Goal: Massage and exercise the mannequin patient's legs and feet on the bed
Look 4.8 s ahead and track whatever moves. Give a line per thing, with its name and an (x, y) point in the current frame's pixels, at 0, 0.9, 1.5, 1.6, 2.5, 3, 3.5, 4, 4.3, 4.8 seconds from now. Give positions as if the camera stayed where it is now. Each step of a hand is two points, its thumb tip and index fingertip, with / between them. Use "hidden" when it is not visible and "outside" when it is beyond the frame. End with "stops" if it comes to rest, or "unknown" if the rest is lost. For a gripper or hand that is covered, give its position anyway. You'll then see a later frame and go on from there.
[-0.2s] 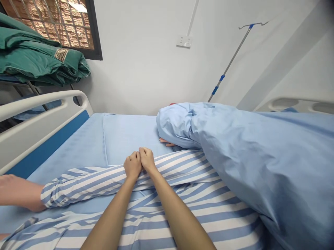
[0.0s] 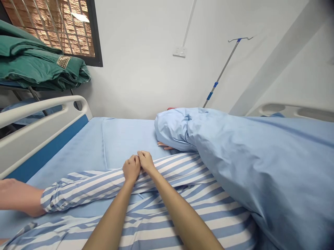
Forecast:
left hand: (136, 157)/(138, 161) (143, 149)/(143, 158) (149, 152)/(153, 158) (149, 152)/(153, 158) (76, 169)/(74, 178) (75, 175)/(78, 180) (76, 176)/(80, 177) (76, 162)/(77, 171) (81, 170)/(86, 175) (85, 171)/(88, 176)
right hand: (139, 151)/(142, 159) (155, 149)/(158, 157) (156, 146)/(157, 153) (163, 143)/(163, 150) (171, 147)/(170, 154) (126, 151)/(128, 159) (76, 171)/(77, 179) (82, 165)/(79, 175) (84, 164)/(85, 173) (84, 159)/(86, 170)

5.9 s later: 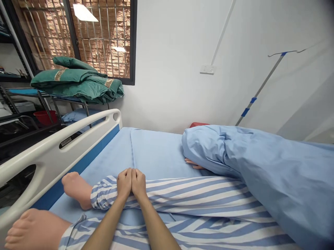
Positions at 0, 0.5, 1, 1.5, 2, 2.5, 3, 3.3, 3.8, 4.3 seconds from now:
left hand: (130, 170)/(131, 178) (130, 175)/(131, 181) (131, 176)/(131, 182) (137, 164)/(136, 173) (138, 172)/(140, 178) (141, 174)/(141, 181) (153, 165)/(152, 174) (153, 171)/(154, 179) (154, 173)/(155, 181) (165, 167)/(164, 175)
right hand: (134, 169)/(131, 178) (134, 166)/(134, 176) (135, 171)/(135, 181) (141, 166)/(141, 175) (142, 165)/(143, 174) (150, 168)/(150, 177) (156, 165)/(155, 173) (157, 165)/(157, 173) (165, 166)/(167, 175) (168, 164)/(169, 173)

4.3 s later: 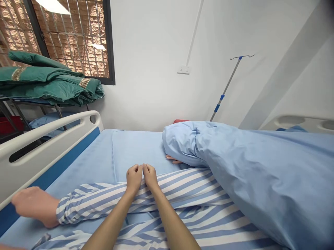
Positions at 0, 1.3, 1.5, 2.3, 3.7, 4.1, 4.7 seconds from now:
left hand: (140, 167)/(139, 176) (155, 164)/(154, 173) (158, 170)/(158, 178) (140, 189)/(137, 200) outside outside outside
right hand: (144, 164)/(145, 172) (162, 163)/(164, 172) (161, 163)/(163, 172) (175, 163)/(172, 166) (48, 241)/outside (45, 245)/outside outside

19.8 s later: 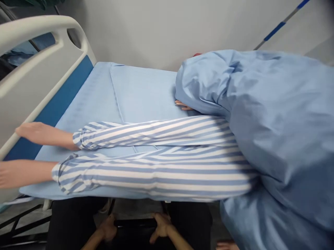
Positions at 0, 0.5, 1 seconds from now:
black chair: (135, 236) (127, 222) (130, 229)
right hand: (153, 243)/(150, 218) (142, 227)/(143, 205) (143, 224)/(151, 206)

